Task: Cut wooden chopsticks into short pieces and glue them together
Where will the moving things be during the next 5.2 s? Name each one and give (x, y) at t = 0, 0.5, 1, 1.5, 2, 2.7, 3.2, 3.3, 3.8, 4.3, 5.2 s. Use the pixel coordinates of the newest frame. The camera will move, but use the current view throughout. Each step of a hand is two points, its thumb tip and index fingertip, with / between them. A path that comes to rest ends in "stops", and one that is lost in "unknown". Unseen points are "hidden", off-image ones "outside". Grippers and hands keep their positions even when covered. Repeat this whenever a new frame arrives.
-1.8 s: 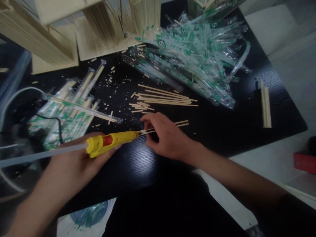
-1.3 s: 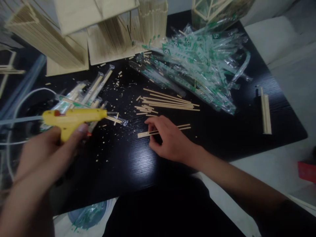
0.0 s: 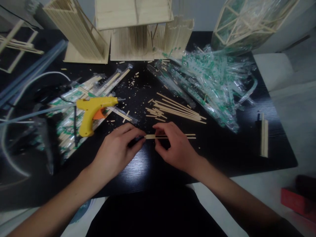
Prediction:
left hand: (143, 140)/(146, 138) (142, 140)/(146, 138) (142, 144)/(140, 130) (146, 155)/(138, 136) (145, 157)/(138, 141) (140, 150)/(140, 137) (145, 140)/(146, 139) stops
right hand: (158, 139)/(152, 130) (155, 139)/(146, 130) (155, 138)/(147, 133) (155, 138)/(148, 133) (155, 139)/(149, 133) (154, 139)/(149, 132) (154, 139)/(148, 133) (154, 139)/(148, 133) (154, 139)/(149, 133) (154, 139)/(148, 132) (162, 129)/(166, 128)

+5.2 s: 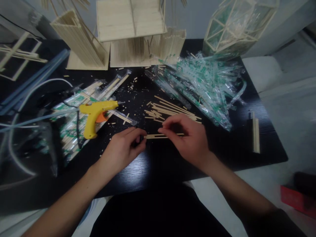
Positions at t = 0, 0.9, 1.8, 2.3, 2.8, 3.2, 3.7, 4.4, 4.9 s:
right hand: (160, 129)/(163, 127) (219, 110)/(214, 117) (184, 155)/(187, 143) (188, 131)/(185, 128) (263, 135)/(257, 147) (214, 121)/(215, 125) (253, 139)/(237, 96) (169, 133)/(166, 128) (152, 137)/(151, 137)

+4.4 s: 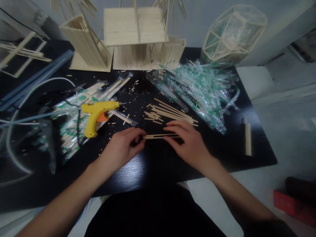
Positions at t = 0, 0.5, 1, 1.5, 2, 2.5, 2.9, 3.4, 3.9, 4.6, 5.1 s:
glued pair of wooden chopsticks: (166, 136) (166, 136) (166, 136) (164, 137) (165, 142) (163, 141) (165, 137) (165, 135) (169, 137) (178, 135) (166, 137)
left hand: (144, 140)/(146, 138) (143, 141)/(146, 138) (143, 141)/(146, 138) (142, 143)/(145, 141) (148, 162)/(149, 160) (153, 170)/(160, 166) (148, 160)/(152, 159) (149, 157)/(154, 148) (160, 157)/(163, 135) (159, 157)/(160, 137) (161, 170)/(168, 167)
right hand: (167, 135)/(165, 130) (151, 138)/(150, 138) (151, 138)/(150, 137) (187, 135)/(185, 140) (167, 155)/(164, 146) (162, 164)/(167, 145) (180, 160)/(179, 146) (167, 154)/(172, 140) (183, 152)/(183, 143) (196, 146)/(197, 139) (186, 144)/(186, 136)

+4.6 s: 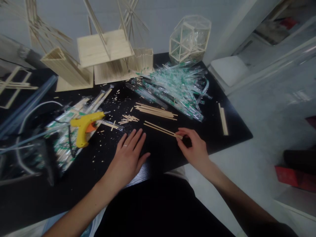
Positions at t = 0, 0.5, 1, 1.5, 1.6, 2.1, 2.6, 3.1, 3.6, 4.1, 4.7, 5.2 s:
glued pair of wooden chopsticks: (162, 130) (152, 134) (148, 133) (150, 136) (150, 135) (140, 137) (131, 141) (132, 146) (123, 138) (133, 144) (134, 141) (147, 139)
left hand: (148, 153)/(146, 135) (151, 164)/(156, 160) (133, 142)/(131, 133) (136, 139)/(133, 141) (135, 139)/(134, 140) (122, 143)/(122, 143) (109, 147)/(110, 144) (110, 152)/(111, 148) (100, 149)/(99, 145) (115, 149)/(117, 146) (123, 143)/(123, 139) (146, 142)/(147, 139)
right hand: (179, 137)/(178, 131) (170, 137)/(168, 130) (165, 136)/(160, 129) (167, 136)/(165, 128) (166, 136)/(165, 127) (155, 143)/(152, 131) (183, 116)/(180, 119) (169, 132)/(163, 113) (163, 117)/(169, 133) (159, 135)/(155, 128) (155, 140)/(150, 135) (154, 139)/(150, 134)

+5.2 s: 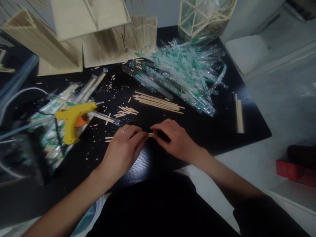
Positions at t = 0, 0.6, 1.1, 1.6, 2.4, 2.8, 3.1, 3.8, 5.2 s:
left hand: (146, 138)/(148, 135) (146, 138)/(149, 134) (146, 138)/(149, 134) (147, 137)/(149, 134) (146, 138)/(149, 135) (147, 138)/(149, 135) (147, 137)/(150, 134) (147, 137)/(149, 134) (135, 135)/(137, 132)
right hand: (155, 135)/(150, 130) (155, 135)/(152, 128) (154, 131)/(155, 133) (156, 130)/(157, 133) (197, 102)/(197, 111) (193, 108)/(187, 108) (191, 110)/(192, 115) (168, 124)/(166, 126) (172, 127)/(167, 124)

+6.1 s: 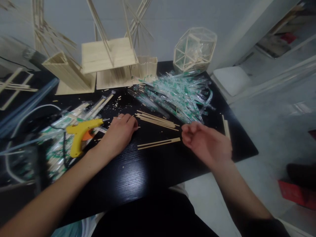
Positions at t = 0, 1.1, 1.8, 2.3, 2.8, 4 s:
yellow hot glue gun: (81, 130) (81, 130) (82, 129) (72, 124) (74, 124) (46, 131)
glued pair of wooden chopsticks: (159, 144) (153, 145) stops
left hand: (137, 127)/(135, 127) (142, 148)/(144, 147) (80, 135)/(72, 140) (79, 131)/(68, 140) (83, 133)/(70, 134) (80, 132)/(75, 141)
right hand: (198, 125)/(195, 132) (160, 139)/(154, 140) (159, 143)/(155, 144) (155, 142)/(157, 125) (155, 140)/(155, 148) (155, 140)/(155, 143)

